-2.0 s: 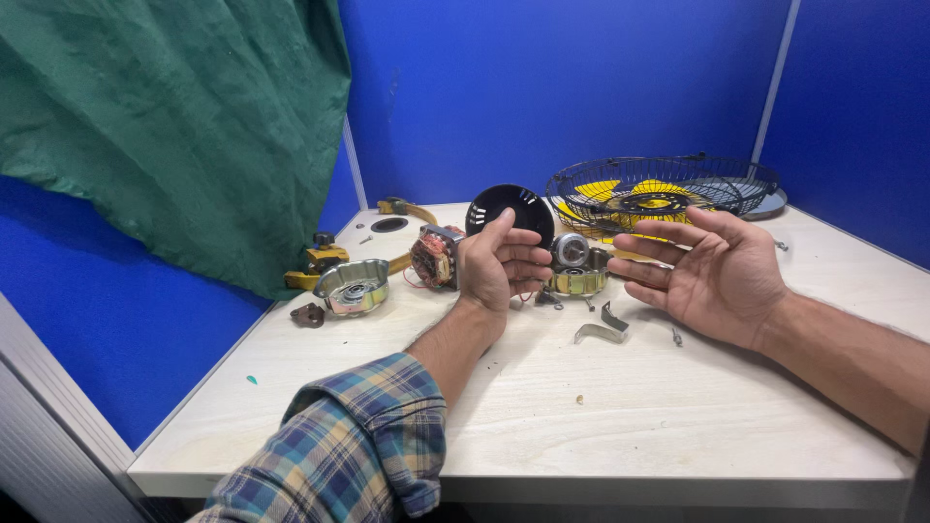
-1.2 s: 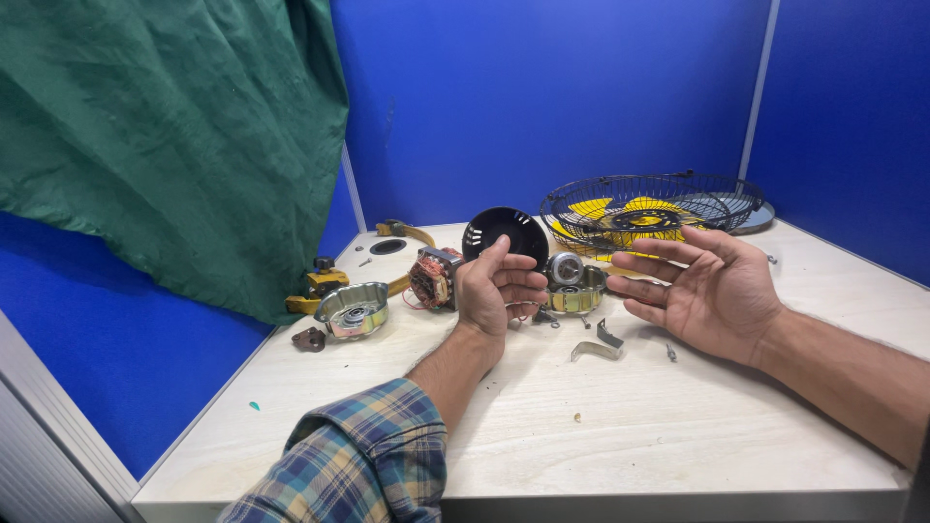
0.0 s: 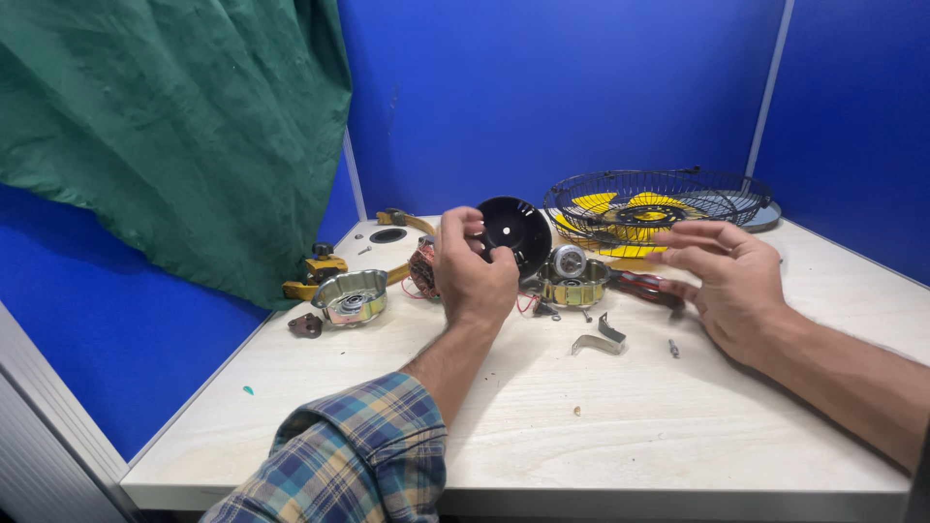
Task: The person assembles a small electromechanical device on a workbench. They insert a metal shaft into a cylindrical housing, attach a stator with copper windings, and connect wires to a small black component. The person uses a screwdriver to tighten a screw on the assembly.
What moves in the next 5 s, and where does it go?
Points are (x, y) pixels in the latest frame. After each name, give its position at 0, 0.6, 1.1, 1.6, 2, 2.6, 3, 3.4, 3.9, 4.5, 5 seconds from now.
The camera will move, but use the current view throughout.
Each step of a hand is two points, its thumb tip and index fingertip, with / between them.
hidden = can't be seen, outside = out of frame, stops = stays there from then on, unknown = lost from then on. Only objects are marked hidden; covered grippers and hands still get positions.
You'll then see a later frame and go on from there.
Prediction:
curved metal bracket: (600, 340) (600, 340) (603, 341) (594, 305) hidden hidden hidden (588, 289) (566, 306) (579, 266) (560, 268)
small screw: hidden hidden hidden (641, 359) (641, 359) (623, 338) (599, 311) (601, 299) hidden hidden hidden
left hand: (496, 245)/(481, 228) (445, 203)/(477, 243) (573, 348)/(580, 339) (563, 301)/(569, 300) (543, 282)/(546, 295) (558, 333)/(559, 328) (575, 308)/(578, 299) (604, 318)/(599, 273) (569, 288)/(579, 278) (569, 283)/(567, 260) (547, 246)/(559, 254)
right hand: (676, 253)/(681, 232) (787, 197)/(695, 240) (640, 283)/(639, 298) (629, 312)/(609, 284) (625, 316)/(624, 315) (636, 346)/(628, 339) (618, 321)/(609, 315) (620, 303)/(612, 293) (600, 325)/(579, 293) (609, 318)/(608, 313) (642, 302)/(633, 301)

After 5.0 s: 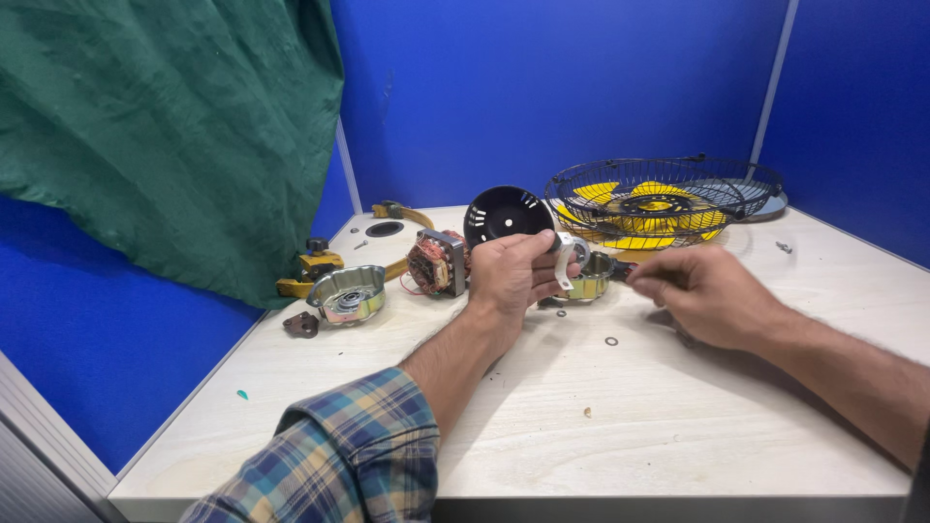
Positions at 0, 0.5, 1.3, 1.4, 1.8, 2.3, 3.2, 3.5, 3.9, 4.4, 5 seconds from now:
curved metal bracket: (564, 260) (596, 273) (608, 274) (605, 276) (613, 275) (706, 232) hidden hidden (767, 275) stops
small bolt with nut: (681, 342) (681, 342) (681, 342) (681, 342) (681, 342) (681, 342) hidden hidden (633, 303) (626, 304) (616, 306)
left hand: (550, 237)/(562, 244) (581, 255)/(586, 251) (587, 265)/(592, 257) (584, 263)/(589, 255) (585, 262)/(591, 253) (590, 263)/(589, 248) (528, 260)/(536, 265) (477, 224)/(481, 231) (623, 309)/(619, 291) (626, 304)/(623, 298) (627, 308)/(614, 297)
right hand: (648, 294)/(637, 293) (669, 240)/(656, 239) (624, 285)/(612, 283) (618, 291)/(608, 291) (621, 282)/(612, 282) (716, 237)/(711, 251) (674, 336)/(684, 324) (693, 316)/(697, 310) (643, 299)/(639, 307) (643, 289)/(633, 300) (638, 292)/(629, 311)

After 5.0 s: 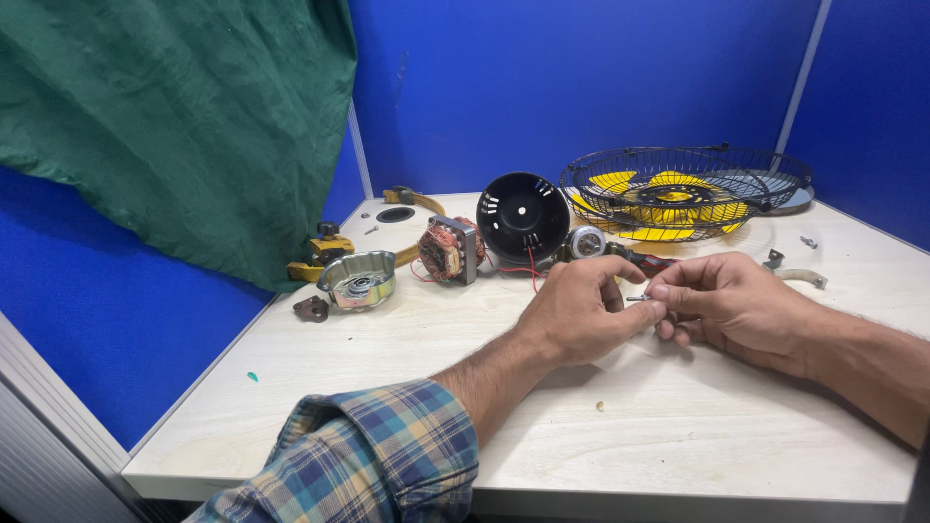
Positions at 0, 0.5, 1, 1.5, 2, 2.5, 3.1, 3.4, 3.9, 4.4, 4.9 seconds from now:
small bolt with nut: (639, 298) (693, 307) stops
small bolt with nut: (808, 241) (788, 225) (771, 213) (758, 202) hidden hidden hidden hidden hidden hidden hidden
small metal washer: (628, 333) (628, 333) (628, 333) (628, 333) (628, 333) (628, 333) (634, 324) (637, 319) (642, 312) hidden hidden
left hand: (647, 301)/(633, 289) (616, 275)/(604, 294) (613, 277)/(604, 294) (617, 267)/(609, 278) (633, 315)/(626, 313) (566, 261)/(570, 265) (552, 303)/(553, 289) (543, 293)/(545, 279) (579, 296)/(577, 287) (628, 295)/(619, 293) (633, 296)/(636, 298)
right hand: (658, 285)/(648, 303) (716, 297)/(724, 295) (799, 250)/(828, 251) (780, 200)/(777, 208) (685, 296)/(697, 303) (643, 325)/(622, 312) (636, 344)/(620, 333) (634, 341)/(627, 334) (642, 308)/(637, 304) (652, 292)/(640, 295) (654, 301)/(634, 286)

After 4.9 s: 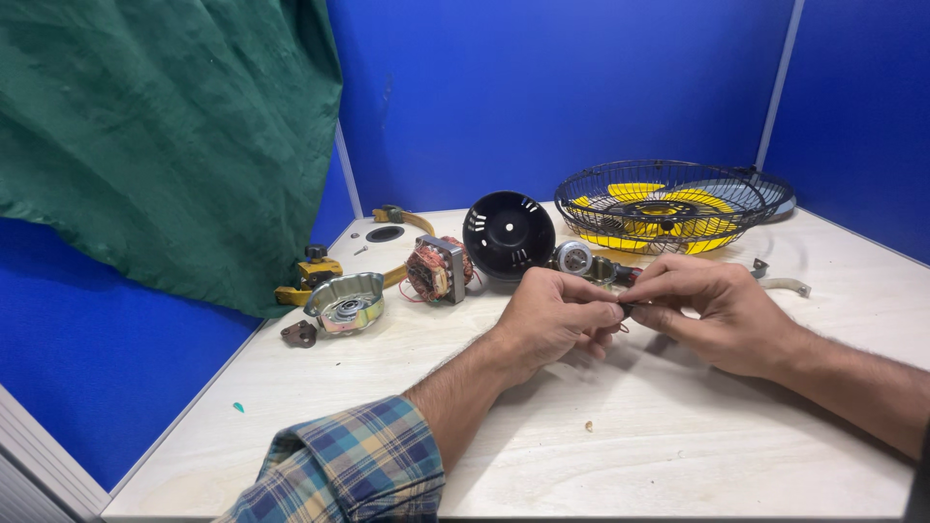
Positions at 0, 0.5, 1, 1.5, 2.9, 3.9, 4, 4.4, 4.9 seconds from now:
small black component with red wires: (626, 308) (629, 307) (686, 259) (631, 354) (677, 315) stops
black plastic motor cover: (509, 232) (509, 232) (509, 232) (509, 232) (509, 232) (504, 229) (502, 229) (453, 201) (453, 201)
left hand: (618, 312)/(621, 313) (604, 309)/(605, 306) (548, 333)/(552, 331) (605, 301)/(610, 298) (555, 287)/(541, 260) (525, 277)/(515, 285) (531, 282)/(519, 275) (578, 282)/(550, 248) (594, 277)/(566, 236)
right hand: (640, 316)/(620, 301) (637, 317)/(618, 300) (690, 264)/(685, 253) (636, 373)/(613, 359) (649, 329)/(642, 317) stops

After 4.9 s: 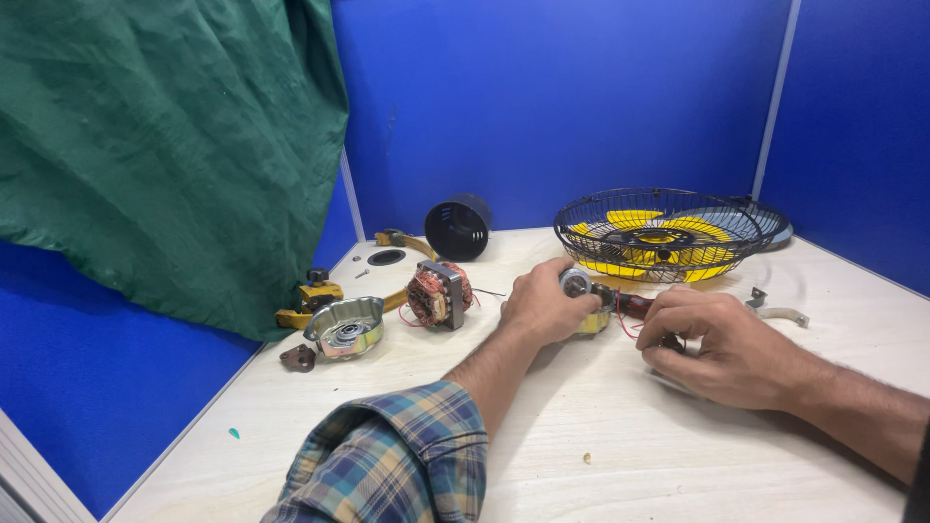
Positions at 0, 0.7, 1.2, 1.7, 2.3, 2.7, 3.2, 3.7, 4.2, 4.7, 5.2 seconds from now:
silver rotor with metal shaft: (575, 283) (565, 242) (628, 268) (635, 276) (635, 288) (639, 284) (637, 285) (633, 292) (630, 297) stops
brass-coloured motor end housing: (589, 312) (589, 312) (589, 312) (589, 312) (589, 312) (569, 306) (569, 278) (591, 288) (598, 300) (596, 306) (594, 309)
left hand: (594, 304)/(567, 262) (575, 247)/(571, 236) (626, 258)/(621, 263) (648, 272)/(624, 252) (585, 251)/(589, 242) (590, 345)/(543, 267) (595, 315)/(552, 208) (607, 330)/(591, 209) (610, 333)/(601, 210) (599, 342)/(616, 218) (597, 340)/(615, 217)
right hand: (644, 357)/(642, 349) (643, 348)/(633, 331) (654, 310)/(639, 279) (667, 300)/(658, 290) (660, 300)/(653, 309) (663, 295)/(658, 302) (661, 300)/(656, 297) (656, 309)/(653, 300) (654, 313)/(653, 306) (657, 319)/(661, 304) (657, 319)/(661, 306)

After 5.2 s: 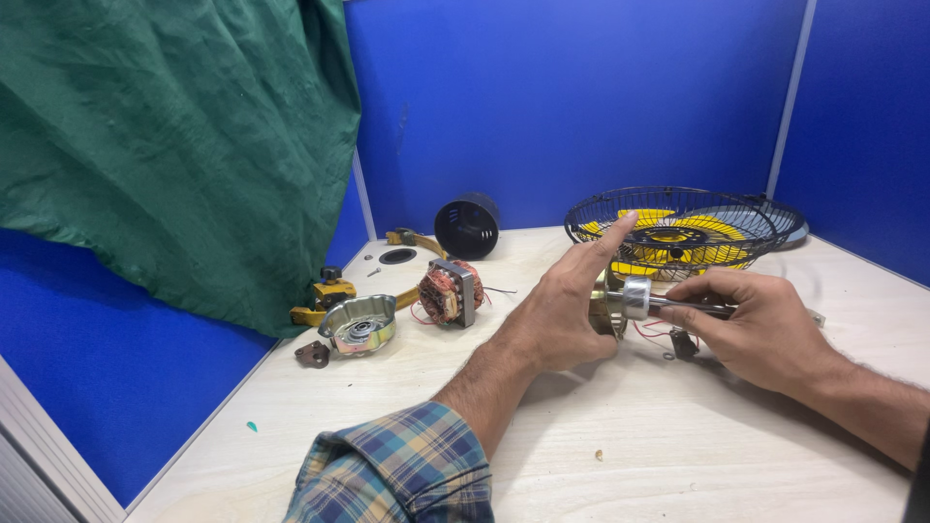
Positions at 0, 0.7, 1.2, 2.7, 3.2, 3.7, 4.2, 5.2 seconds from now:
brass-coloured motor end housing: (607, 304) (608, 306) (609, 309) (608, 295) (616, 296) (619, 299) stops
left hand: (608, 337)/(627, 214) (612, 341)/(637, 222) (608, 343)/(642, 224) (600, 257)/(615, 283) (606, 275)/(615, 262) (620, 279)/(613, 264) (631, 287)/(620, 272) (626, 285)/(619, 269)

